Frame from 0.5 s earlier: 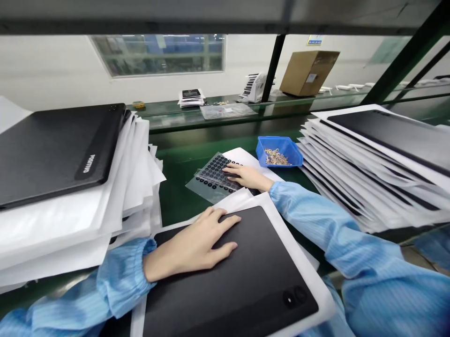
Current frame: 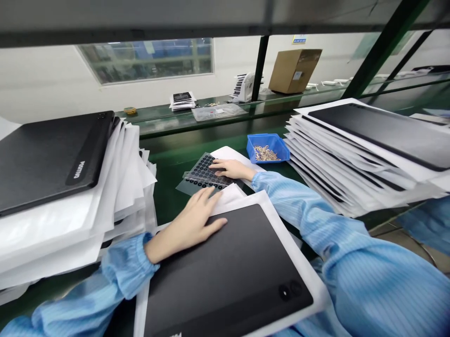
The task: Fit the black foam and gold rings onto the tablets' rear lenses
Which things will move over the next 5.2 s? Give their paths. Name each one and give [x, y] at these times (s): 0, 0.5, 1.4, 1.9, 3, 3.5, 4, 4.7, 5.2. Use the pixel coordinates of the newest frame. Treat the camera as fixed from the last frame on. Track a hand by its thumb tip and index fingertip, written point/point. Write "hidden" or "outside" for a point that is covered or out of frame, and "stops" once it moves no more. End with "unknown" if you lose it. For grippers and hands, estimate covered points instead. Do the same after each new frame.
black Positivo tablet with white liner: [225, 273] [226, 273] [233, 261] [223, 257] [225, 244] [226, 243] [233, 242] [227, 247] [219, 262]
black tweezers: hidden hidden [295, 181] [297, 183] [334, 251] [335, 251] [352, 260] [356, 265] [278, 127]
left hand: [226, 222]/[226, 200] [228, 228]/[235, 214] [244, 241]/[259, 228] [240, 313]/[289, 300] [243, 293]/[289, 280] [255, 300]/[290, 279] [259, 287]/[291, 265] [266, 315]/[270, 261] [191, 185]/[191, 189]
right hand: [216, 174]/[208, 167] [215, 174]/[209, 168] [277, 178]/[284, 184] [280, 174]/[286, 185] [318, 241]/[317, 254] [317, 242]/[319, 257] [321, 250]/[323, 255] [334, 266]/[329, 270] [266, 130]/[266, 129]

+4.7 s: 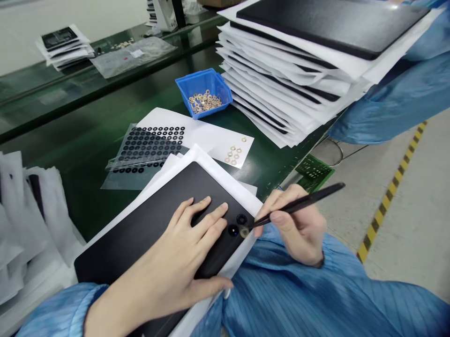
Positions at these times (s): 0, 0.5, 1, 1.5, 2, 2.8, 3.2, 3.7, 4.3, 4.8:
black Positivo tablet with white liner: [169, 243] [150, 279] [150, 279] [150, 279] [150, 279] [150, 279] [150, 279] [150, 279] [164, 265] [163, 263]
black tweezers: [297, 204] [203, 53] [107, 150] [144, 154] [142, 152] [141, 158] [145, 155] [178, 146] [253, 201] [246, 204]
black foam ring: hidden hidden hidden hidden hidden hidden hidden [173, 182] [241, 230] [242, 230]
left hand: [230, 277]/[226, 226] [107, 183]/[114, 187] [112, 187]/[107, 182] [133, 171]/[136, 185] [142, 166]/[145, 172] [142, 167]/[143, 173] [142, 168]/[143, 173] [106, 173]/[78, 180] [212, 248]/[212, 253] [212, 248]/[212, 255]
right hand: [278, 213]/[274, 219] [189, 64]/[190, 62] [117, 152]/[125, 155] [145, 161]/[150, 163] [145, 156]/[139, 156] [143, 168]/[150, 169] [146, 164]/[149, 167] [176, 179]/[180, 181] [247, 225]/[247, 230] [248, 224]/[249, 229]

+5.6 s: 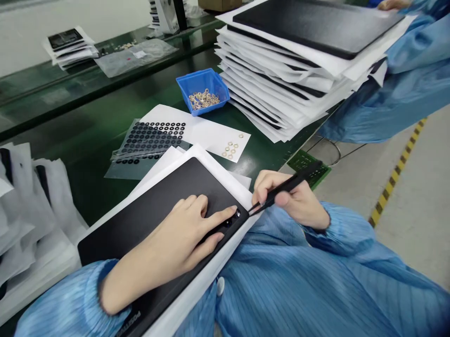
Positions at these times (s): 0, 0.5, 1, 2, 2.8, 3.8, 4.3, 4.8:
black Positivo tablet with white liner: [167, 239] [166, 235] [169, 247] [170, 240] [174, 238] [122, 184] outside [313, 14]
black tweezers: [285, 187] [270, 185] [235, 131] [205, 65] [204, 69] [211, 153] hidden outside
black foam ring: [236, 214] [235, 214] [236, 213] [236, 213] [236, 213] [107, 48] outside hidden
left hand: [220, 231]/[236, 211] [220, 231]/[235, 211] [219, 237]/[220, 219] [192, 230]/[197, 222] [175, 206]/[181, 197] [4, 136]/[50, 168] [136, 179]/[142, 174] [139, 173]/[134, 167]
right hand: [276, 195]/[262, 205] [254, 206]/[255, 200] [201, 157]/[216, 154] [193, 80]/[200, 83] [191, 76]/[204, 97] [200, 110]/[188, 167] outside outside

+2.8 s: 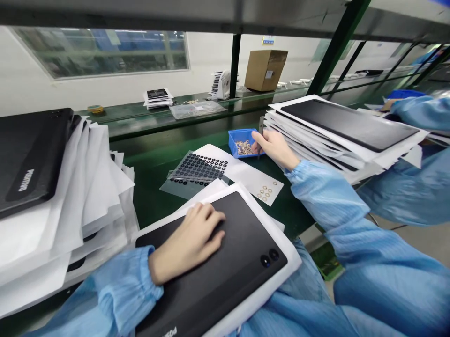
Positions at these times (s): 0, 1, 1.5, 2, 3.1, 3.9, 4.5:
black Positivo tablet with white liner: [211, 262] [193, 199] [330, 106] [346, 121] stops
black Positivo tablet with white liner: hidden [212, 273] [212, 273] [212, 273] [212, 273] [223, 258] [212, 251]
black tweezers: [260, 134] [273, 195] outside [416, 75] [249, 198] [263, 172] [290, 178]
clear sheet of black foam rings: [195, 172] [195, 172] [195, 172] [195, 172] [189, 168] stops
black foam ring: [274, 255] [242, 134] [301, 31] hidden hidden hidden hidden
left hand: [220, 230]/[224, 224] [169, 159]/[163, 177] [209, 198]/[206, 195] [188, 192]/[183, 187] [179, 183]/[180, 175] [232, 227]/[235, 205] [244, 285]/[262, 256]
right hand: [249, 136]/[254, 150] [276, 168]/[247, 200] [385, 81]/[392, 100] [366, 86]/[355, 103] [234, 200]/[248, 205] [248, 174]/[255, 176] [274, 172]/[274, 185]

